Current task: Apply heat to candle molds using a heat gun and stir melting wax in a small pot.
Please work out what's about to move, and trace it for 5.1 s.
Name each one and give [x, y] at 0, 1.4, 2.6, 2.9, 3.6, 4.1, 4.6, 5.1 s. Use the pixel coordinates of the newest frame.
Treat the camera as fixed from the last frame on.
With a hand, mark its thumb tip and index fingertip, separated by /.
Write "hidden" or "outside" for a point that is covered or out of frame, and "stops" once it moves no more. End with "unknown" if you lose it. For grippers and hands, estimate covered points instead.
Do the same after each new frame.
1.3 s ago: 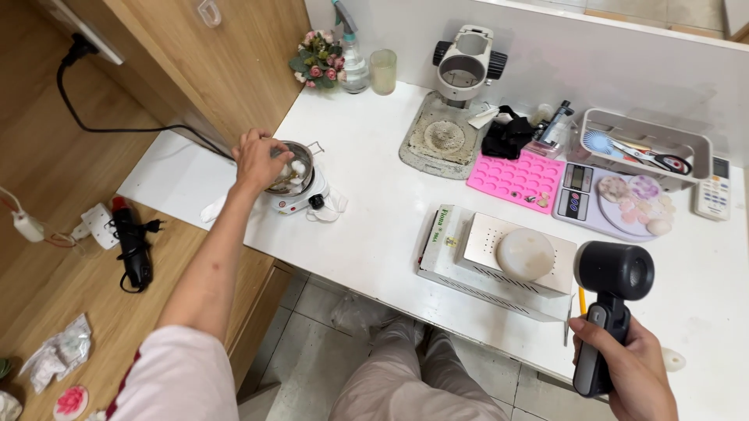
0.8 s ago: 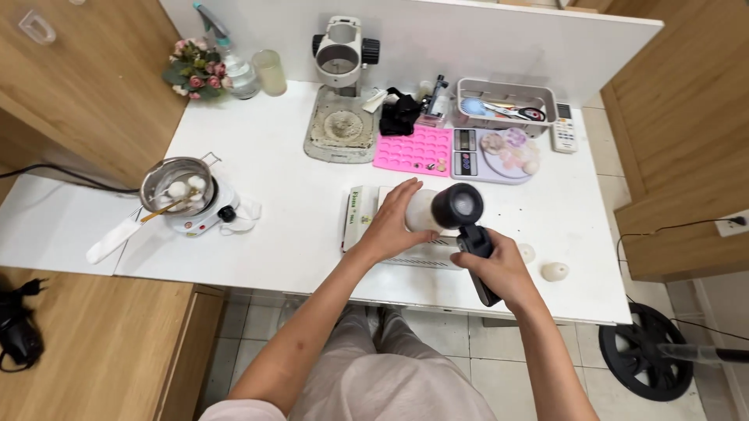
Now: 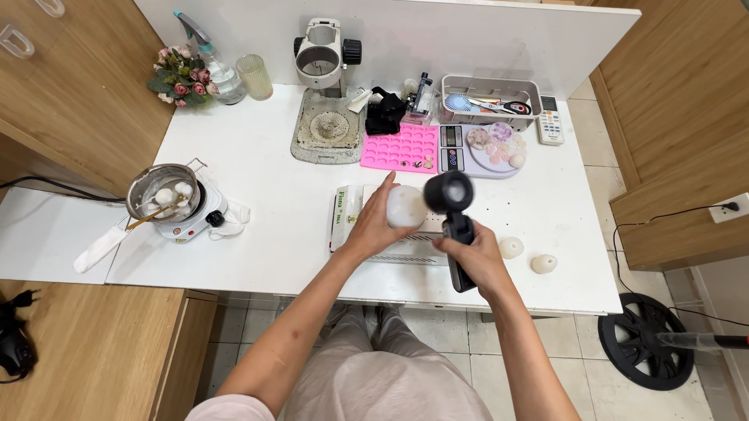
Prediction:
left hand: [420, 235]/[392, 174] [401, 210]/[394, 179] [394, 206]/[392, 180] [383, 199]/[391, 181] [397, 192]/[397, 183] [400, 182]/[402, 183] stops

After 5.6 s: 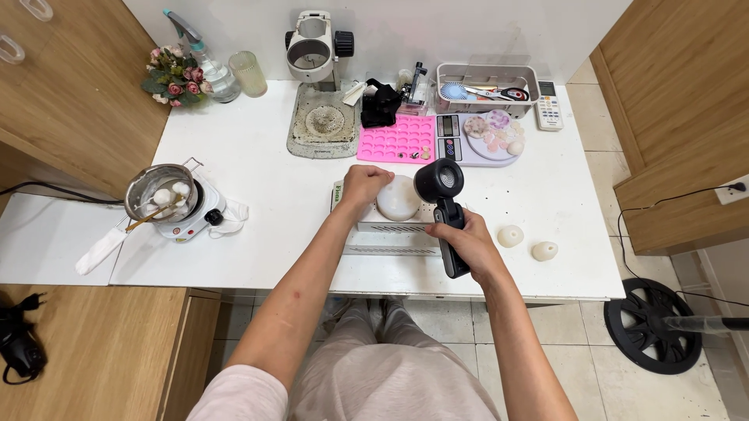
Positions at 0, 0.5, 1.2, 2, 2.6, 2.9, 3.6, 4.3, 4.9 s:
black handheld heat gun: [446, 205] [445, 205] [450, 207] [447, 203] [467, 221] [592, 266] [588, 275] [582, 271] [590, 281]
left hand: [393, 176]/[391, 179] [390, 176]/[391, 178] [416, 218]/[389, 162] [415, 221]/[382, 160] [420, 218]/[388, 166] [419, 218]/[390, 170] [415, 217]/[388, 175] [414, 214]/[386, 173] [475, 258]/[476, 215]
right hand: [428, 228]/[438, 226] [427, 228]/[439, 225] [431, 230]/[439, 228] [427, 226]/[436, 223] [448, 242]/[458, 230] [567, 271]/[573, 275] [566, 282]/[571, 285] [559, 279]/[565, 282] [566, 288]/[571, 293]

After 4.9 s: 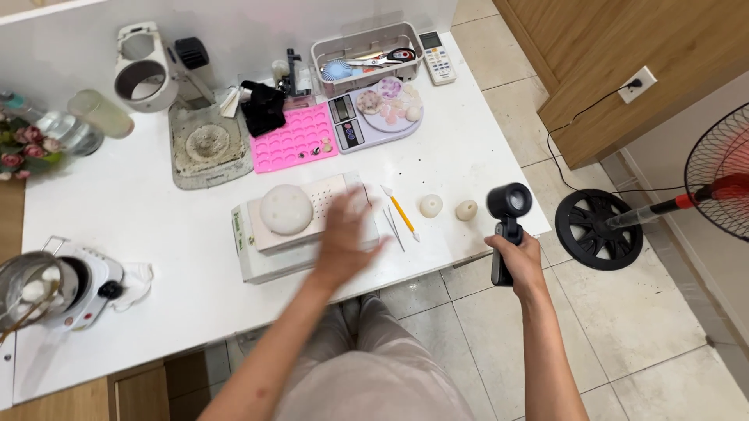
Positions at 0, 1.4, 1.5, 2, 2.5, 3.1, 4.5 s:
black handheld heat gun: [508, 225] [387, 209] [366, 208] [347, 190] [325, 184] [352, 181] [456, 214]
small egg-shaped white mold: [466, 210] [250, 219] [233, 229] [242, 233] [250, 226] [260, 223] [263, 223]
left hand: [389, 241]/[373, 199] [270, 232]/[253, 203] [255, 240]/[237, 213] [265, 241]/[248, 218] [275, 233]/[258, 213] [287, 231]/[269, 212] [261, 291]/[250, 278]
right hand: [488, 239]/[495, 242] [372, 235]/[379, 229] [352, 232]/[358, 223] [338, 212]/[356, 184] [325, 194]/[321, 183] [352, 196]/[349, 184] [453, 234]/[467, 211]

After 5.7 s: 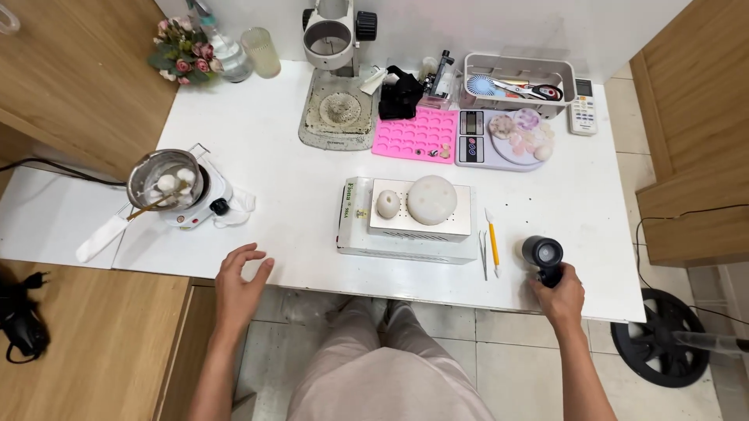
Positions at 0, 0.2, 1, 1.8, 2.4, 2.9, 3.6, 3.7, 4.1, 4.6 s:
black handheld heat gun: [547, 264] [575, 260] [524, 224] [479, 211] [475, 211] [473, 198] [503, 130] [480, 108] [352, 13] [340, 25]
large round white mold: [432, 200] [432, 200] [432, 200] [432, 200] [432, 200] [432, 200] [430, 158] [385, 138] [332, 119] [333, 101]
left hand: [272, 261]/[265, 255] [270, 267]/[264, 260] [295, 268]/[290, 261] [359, 239]/[340, 202] [420, 206]/[397, 154] [363, 211]/[345, 172] [433, 196]/[440, 151] [394, 175]/[397, 125] [341, 149]/[337, 113] [350, 135]/[332, 94]
right hand: [532, 282]/[557, 268] [559, 267]/[576, 257] [537, 231]/[513, 217] [463, 225]/[488, 208] [460, 219]/[480, 211] [457, 219]/[481, 190] [488, 159]/[510, 109] [471, 121]/[475, 66] [365, 25]/[336, 4] [357, 45]/[323, 27]

